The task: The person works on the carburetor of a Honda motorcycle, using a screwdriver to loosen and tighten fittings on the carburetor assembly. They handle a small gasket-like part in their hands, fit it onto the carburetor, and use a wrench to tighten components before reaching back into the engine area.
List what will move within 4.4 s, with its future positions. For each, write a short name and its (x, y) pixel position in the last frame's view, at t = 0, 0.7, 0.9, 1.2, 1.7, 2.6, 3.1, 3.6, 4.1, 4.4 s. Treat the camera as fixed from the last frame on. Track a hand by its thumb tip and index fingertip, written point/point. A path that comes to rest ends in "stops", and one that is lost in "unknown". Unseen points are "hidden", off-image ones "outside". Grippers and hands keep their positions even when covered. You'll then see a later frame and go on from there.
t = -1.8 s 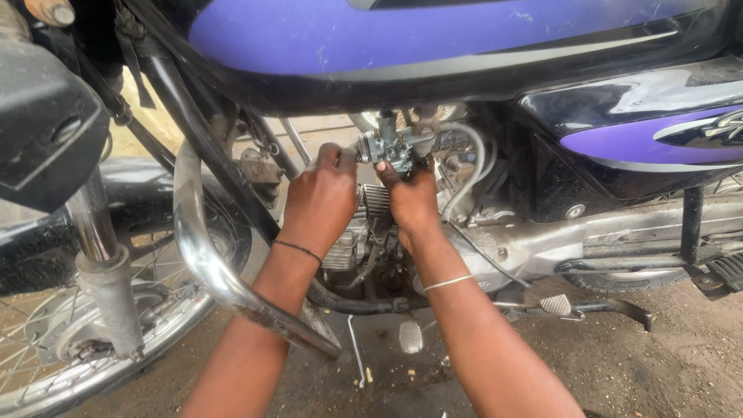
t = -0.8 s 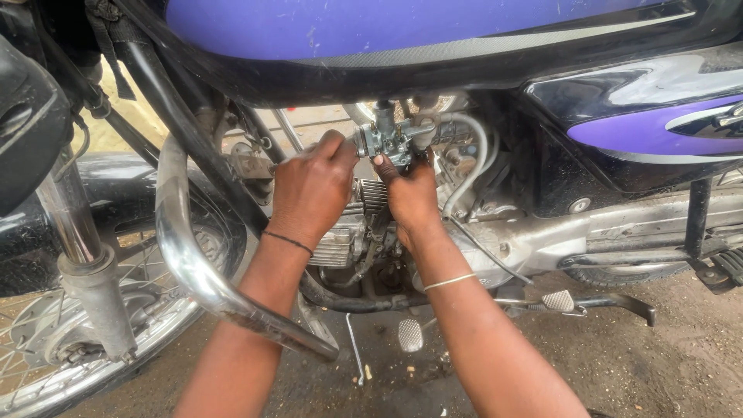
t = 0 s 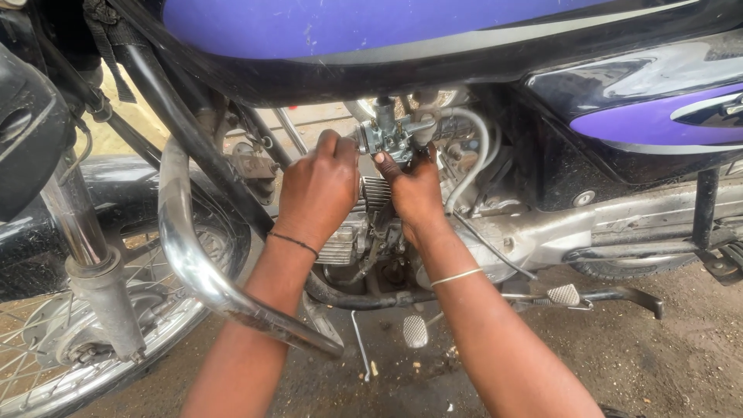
silver carburetor: (390, 138) (391, 139) (392, 138) (394, 139) (388, 139) (388, 139) hidden hidden hidden (414, 140)
left hand: (340, 159)/(342, 151) (365, 162)/(363, 118) (362, 156)/(364, 119) (370, 162)/(368, 123) (363, 167)/(363, 127) (363, 108)/(362, 124) (317, 398)/(320, 373) outside outside outside
right hand: (378, 155)/(399, 136) (379, 156)/(402, 132) (380, 155)/(400, 134) (383, 156)/(401, 134) (380, 159)/(406, 135) (380, 157)/(408, 132) (270, 203)/(288, 174) unknown

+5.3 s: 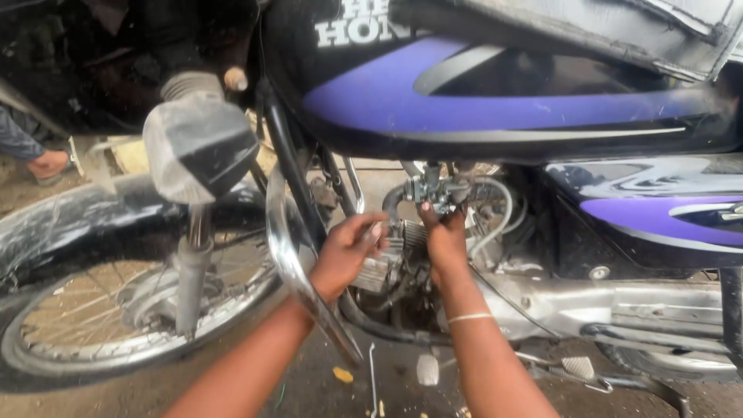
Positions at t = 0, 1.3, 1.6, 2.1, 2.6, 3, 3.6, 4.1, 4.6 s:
small metal bolt: (368, 233) (392, 180) (393, 182) (392, 182) hidden hidden hidden hidden hidden
left hand: (382, 231)/(388, 220) (386, 178)/(397, 178) (383, 179)/(387, 177) (384, 179)/(387, 180) (404, 165)/(397, 179) (404, 172)/(400, 176) (397, 175)/(399, 181) (372, 180)/(380, 191) (382, 185)/(387, 189)
right hand: (423, 206)/(442, 189) (413, 200)/(429, 197) (413, 203)/(428, 200) (415, 201)/(435, 189) (416, 200)/(440, 195) (414, 200)/(441, 185) (414, 206)/(439, 193) stops

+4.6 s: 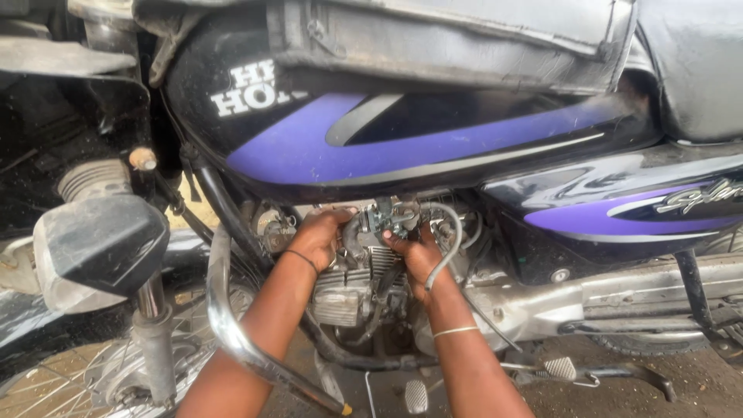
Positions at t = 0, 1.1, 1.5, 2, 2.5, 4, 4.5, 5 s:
silver carburetor: (391, 217) (385, 219) (383, 217) (381, 215) (387, 211) hidden hidden (382, 204)
right hand: (384, 235)/(410, 213) (378, 235)/(406, 214) (373, 232)/(393, 214) (367, 229)/(396, 221) (376, 228)/(398, 220) (378, 239)/(382, 241) outside outside

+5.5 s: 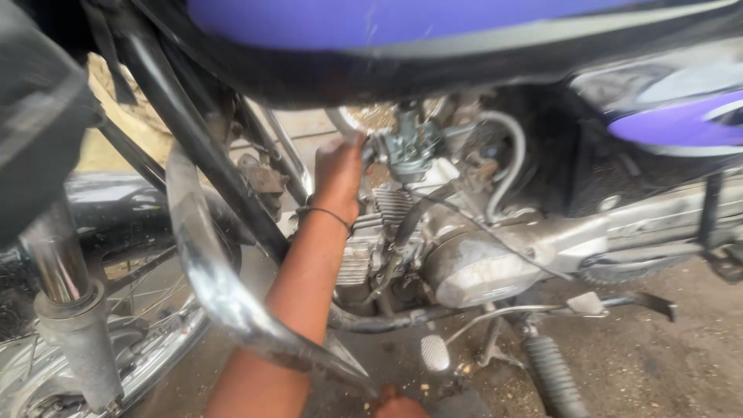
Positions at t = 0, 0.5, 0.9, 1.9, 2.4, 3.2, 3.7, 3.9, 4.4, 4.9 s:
steel ring wrench: (393, 348) (441, 308) (509, 252) (510, 242) (507, 245) (505, 250) (510, 271) (529, 311) (530, 124) (403, 135)
left hand: (360, 133)/(367, 143) (362, 126)/(366, 125) (359, 119)/(362, 131) (360, 123)/(364, 132) (363, 120)/(370, 136) (367, 129)/(367, 140) (363, 126)/(363, 141) (360, 123)/(364, 137) (343, 127)/(347, 132) (377, 161)/(368, 149)
right hand: (385, 406)/(382, 393) outside (585, 265)/(579, 254) (560, 274)/(566, 282) (563, 265)/(559, 267) (566, 270)/(558, 258) (575, 280)/(559, 261) (576, 280)/(562, 270) (489, 123)/(501, 138) (423, 104)/(437, 101)

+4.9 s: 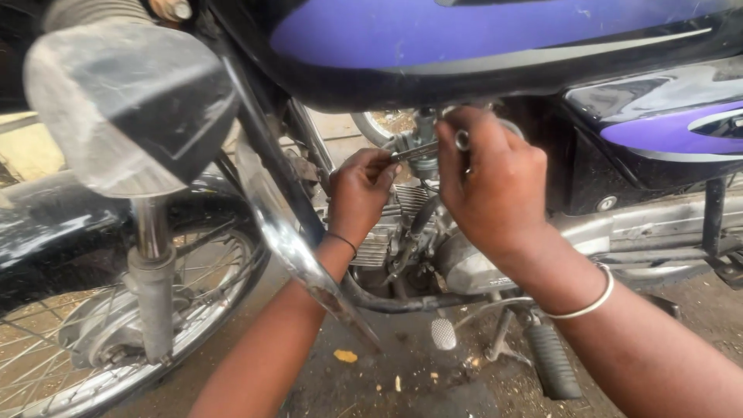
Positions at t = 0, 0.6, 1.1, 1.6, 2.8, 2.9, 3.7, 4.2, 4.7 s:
steel ring wrench: (423, 149) (386, 223) (414, 186) (387, 225) (386, 232) (392, 227) (395, 226) (414, 201) (399, 226)
left hand: (399, 169)/(391, 158) (397, 162)/(397, 165) (393, 150)/(392, 169) (396, 166)/(392, 165) (392, 168)/(391, 168) (391, 165)/(392, 168) (399, 175)/(398, 168) (396, 160)/(396, 172) (398, 175)/(396, 173)
right hand: (441, 124)/(453, 122) (400, 298)/(390, 284) (415, 212)/(407, 184) (411, 304)/(389, 282) (390, 310)/(386, 289) (376, 298)/(385, 283) (407, 300)/(397, 284) (397, 255)/(408, 229) (418, 298)/(403, 277)

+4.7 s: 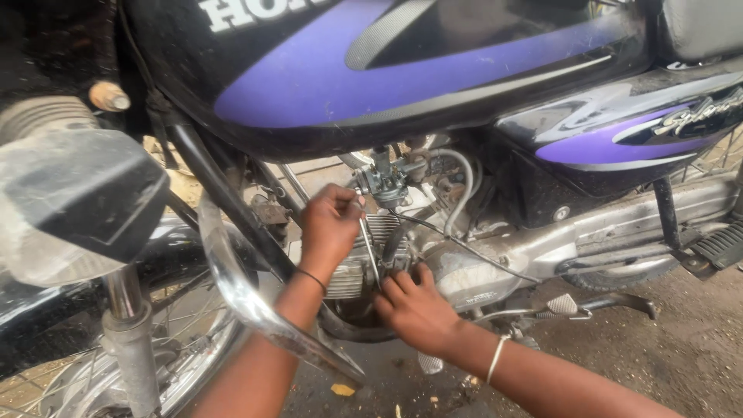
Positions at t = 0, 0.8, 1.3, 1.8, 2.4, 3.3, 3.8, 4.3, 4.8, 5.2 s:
steel ring wrench: (369, 246) (360, 250) (370, 250) (373, 231) (375, 248) (371, 218) (370, 251) (387, 259) (375, 224) (359, 214)
left hand: (361, 199)/(359, 198) (355, 187)/(359, 194) (363, 197)/(360, 197) (356, 188)/(365, 195) (368, 204)/(364, 193) (355, 188)/(361, 198) (359, 201)/(355, 193) (368, 191)/(367, 195) (354, 202)/(357, 185) (345, 201)/(350, 186)
right hand: (395, 312)/(378, 294) (359, 313)/(354, 296) (374, 323)/(376, 311) (351, 292)/(366, 259) (377, 331)/(374, 309) (363, 256)/(363, 229) (383, 320)/(374, 298) (387, 315)/(390, 299) (398, 272)/(390, 257) (372, 252)/(372, 234)

